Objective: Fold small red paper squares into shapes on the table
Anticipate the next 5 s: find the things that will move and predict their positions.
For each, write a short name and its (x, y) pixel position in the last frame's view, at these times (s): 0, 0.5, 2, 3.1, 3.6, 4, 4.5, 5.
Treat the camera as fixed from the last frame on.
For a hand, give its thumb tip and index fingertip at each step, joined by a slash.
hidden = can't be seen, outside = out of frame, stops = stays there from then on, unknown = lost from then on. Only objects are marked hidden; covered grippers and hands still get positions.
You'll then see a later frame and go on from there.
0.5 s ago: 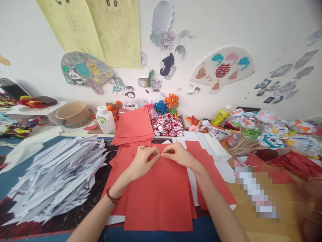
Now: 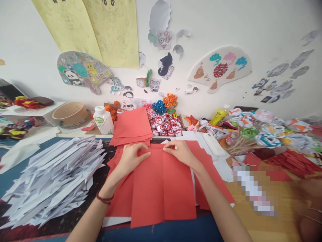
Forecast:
red paper sheet: (158, 183) (153, 182) (151, 179) (151, 179) (152, 182) (153, 171) (151, 160) (158, 158)
left hand: (150, 152)/(148, 151) (145, 155)/(137, 161) (143, 164)/(134, 173) (146, 194)/(133, 207) (144, 191)/(134, 205) (148, 162)/(150, 159) unknown
right hand: (164, 148)/(164, 151) (166, 150)/(166, 155) (166, 153)/(166, 158) (169, 173)/(165, 164) (164, 173)/(160, 169) (168, 167)/(167, 155) (168, 162)/(166, 157) (172, 154)/(170, 147)

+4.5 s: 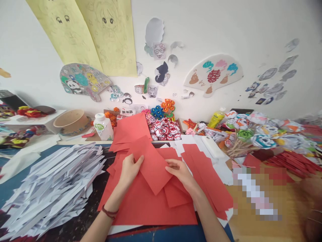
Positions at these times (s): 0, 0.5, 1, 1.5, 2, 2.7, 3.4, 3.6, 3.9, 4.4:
red paper sheet: (150, 165) (157, 163) (156, 167) (153, 166) (153, 167) (153, 168) stops
right hand: (166, 167)/(164, 161) (170, 158)/(169, 152) (165, 160)/(167, 149) (163, 160)/(165, 149) (163, 160)/(165, 149) (164, 160)/(164, 152) (165, 162)/(163, 168) (165, 162)/(163, 168) (165, 163)/(165, 168) (166, 163)/(168, 169)

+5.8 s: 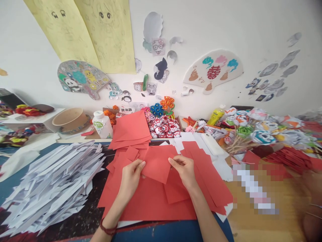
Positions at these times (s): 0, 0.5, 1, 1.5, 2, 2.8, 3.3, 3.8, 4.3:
red paper sheet: (157, 165) (156, 176) (157, 178) (158, 176) (155, 178) (160, 147) (160, 149) (157, 155) (154, 157)
left hand: (145, 161)/(145, 168) (144, 162)/(144, 169) (152, 164)/(151, 170) (154, 160)/(155, 165) (154, 158)/(154, 163) (160, 154)/(159, 140) (161, 160)/(161, 142) (150, 146)/(152, 142) (145, 144)/(143, 138)
right hand: (170, 159)/(171, 166) (161, 162)/(160, 157) (160, 161)/(160, 166) (163, 160)/(162, 163) (162, 163)/(160, 166) (166, 144)/(168, 151) (164, 148)/(170, 154) (165, 150)/(167, 157) (158, 147)/(157, 148)

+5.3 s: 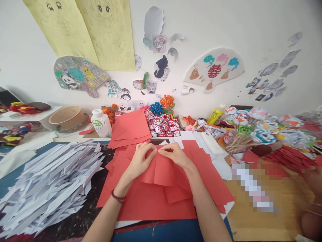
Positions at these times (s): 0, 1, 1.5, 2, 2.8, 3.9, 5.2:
red paper sheet: (157, 168) (150, 158) (144, 160) (157, 144) (157, 149) (154, 155) (165, 153)
left hand: (156, 150)/(157, 154) (146, 150)/(139, 158) (139, 160)/(129, 166) (148, 142)/(148, 143) (154, 145)/(155, 144) (153, 144)/(152, 145) (152, 158)/(148, 169)
right hand: (159, 151)/(158, 154) (164, 147)/(166, 151) (164, 147)/(165, 153) (163, 144)/(159, 145) (162, 146)/(163, 155) (158, 151)/(158, 154) (177, 138)/(177, 142)

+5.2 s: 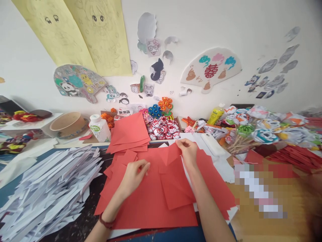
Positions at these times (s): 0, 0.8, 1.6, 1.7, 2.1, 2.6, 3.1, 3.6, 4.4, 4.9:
red paper sheet: (164, 157) (162, 160) (157, 167) (157, 168) (148, 158) (156, 155) (155, 156) (155, 164) (155, 173) (155, 175)
left hand: (149, 162)/(146, 173) (149, 163)/(150, 167) (154, 156)/(153, 160) (153, 156)/(151, 161) (141, 145)/(141, 147) (160, 159)/(157, 146) (157, 157)/(160, 152) (149, 152)/(148, 159) (153, 157)/(154, 158) (154, 157)/(155, 161)
right hand: (175, 140)/(175, 144) (173, 142)/(175, 149) (155, 159)/(153, 162) (157, 159)/(156, 163) (159, 153)/(156, 152) (162, 148)/(160, 153) (161, 152)/(159, 157) (164, 150)/(162, 152) (157, 157)/(156, 159) (157, 157)/(156, 160)

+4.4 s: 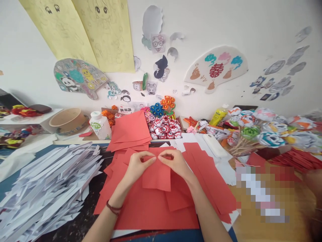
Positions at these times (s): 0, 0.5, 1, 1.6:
red paper sheet: (157, 173) (156, 176) (151, 167) (149, 160)
small red paper piece: hidden hidden (166, 169) (164, 160)
left hand: (155, 158)/(155, 157) (156, 158)/(157, 161) (156, 156)/(152, 159) (151, 155)/(144, 164)
right hand: (159, 157)/(158, 159) (159, 158)/(158, 161) (163, 153)/(161, 152) (165, 153)/(162, 153)

